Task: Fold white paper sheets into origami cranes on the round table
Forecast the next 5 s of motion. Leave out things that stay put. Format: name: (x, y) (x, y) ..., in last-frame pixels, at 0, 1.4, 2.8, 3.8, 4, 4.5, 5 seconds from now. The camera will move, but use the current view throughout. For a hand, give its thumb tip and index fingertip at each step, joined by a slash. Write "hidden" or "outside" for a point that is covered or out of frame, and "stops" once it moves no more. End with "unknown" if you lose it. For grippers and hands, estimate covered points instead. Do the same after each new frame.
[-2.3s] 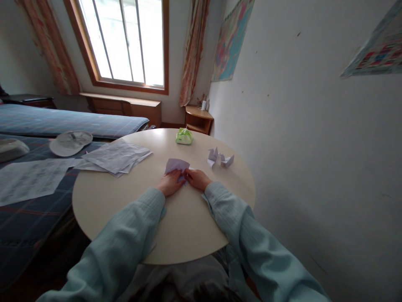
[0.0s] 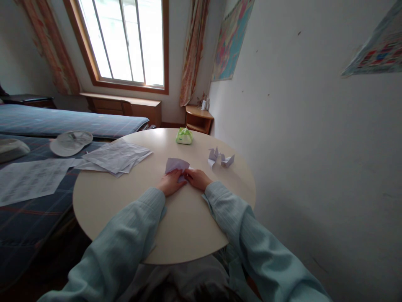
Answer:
right hand: (186, 177)/(183, 175) (184, 179)/(183, 163) (186, 181)/(189, 162) (187, 175)/(189, 166) (187, 175)/(188, 167) (186, 175)/(185, 168) (184, 177)/(185, 170)

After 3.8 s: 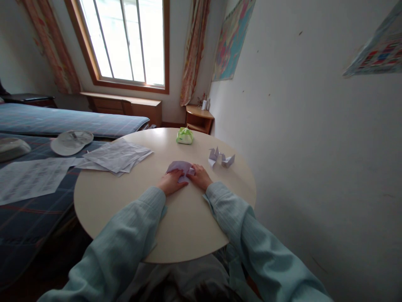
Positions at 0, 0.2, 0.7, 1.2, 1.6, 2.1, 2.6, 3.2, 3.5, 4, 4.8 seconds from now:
left hand: (187, 183)/(184, 174) (186, 183)/(184, 175) (187, 183)/(185, 175) (184, 178)/(184, 177) (182, 176)/(184, 175) (182, 176)/(184, 176) (183, 176)/(184, 175) (181, 175)/(182, 174) (180, 175)/(181, 176) (180, 176)/(184, 176) (186, 177)/(184, 175)
right hand: (187, 175)/(189, 166) (187, 175)/(189, 167) (187, 175)/(185, 168) (184, 177)/(185, 170) (192, 165)/(192, 164) (202, 173)/(204, 175) (204, 174)/(205, 176) (195, 164)/(195, 166) (185, 176)/(185, 170) (186, 175)/(184, 167) (184, 180)/(182, 168)

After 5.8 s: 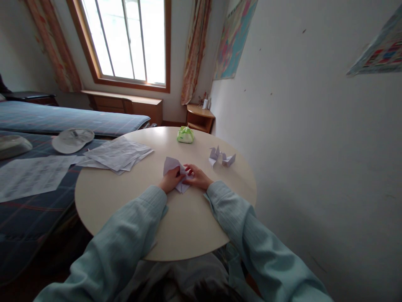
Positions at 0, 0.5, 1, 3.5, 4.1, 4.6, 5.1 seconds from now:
right hand: (183, 183)/(182, 166) (183, 182)/(182, 168) (183, 183)/(182, 168) (183, 183)/(182, 167) (183, 183)/(182, 168) (183, 182)/(182, 167) (185, 175)/(188, 171)

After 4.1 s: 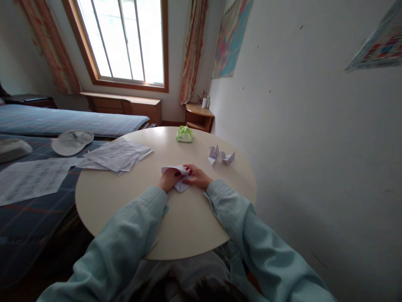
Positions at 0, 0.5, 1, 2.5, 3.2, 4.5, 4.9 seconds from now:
left hand: (183, 176)/(184, 175) (183, 176)/(185, 173) (184, 174)/(186, 173) (184, 174)/(185, 174) (185, 171)/(183, 174) (178, 168)/(178, 157) (184, 168)/(183, 165)
right hand: (183, 182)/(182, 167) (183, 182)/(182, 166) (184, 174)/(188, 170) (184, 174)/(187, 173) (185, 175)/(187, 174) (189, 171)/(191, 172) (189, 171)/(192, 173)

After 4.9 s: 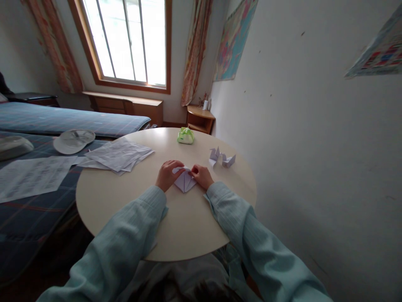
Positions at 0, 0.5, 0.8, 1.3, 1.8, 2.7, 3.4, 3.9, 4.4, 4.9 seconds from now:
left hand: (185, 169)/(184, 167) (184, 169)/(184, 170) (185, 170)/(185, 171) (186, 169)/(185, 170) (175, 163)/(175, 158) (183, 176)/(183, 170) stops
right hand: (190, 172)/(192, 174) (190, 171)/(191, 172) (189, 171)/(189, 172) (188, 171)/(189, 172) (191, 170)/(192, 168) (187, 176)/(190, 169) (182, 183)/(184, 168) stops

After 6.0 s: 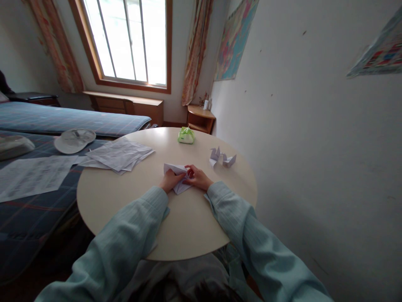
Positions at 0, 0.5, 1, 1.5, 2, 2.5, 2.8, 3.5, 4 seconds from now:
right hand: (183, 183)/(184, 169) (183, 183)/(184, 169) (184, 177)/(184, 169) (192, 172)/(189, 166) (194, 172)/(190, 167) (191, 173)/(190, 172) (191, 173)/(190, 172) (190, 174)/(190, 175) (190, 173)/(192, 178)

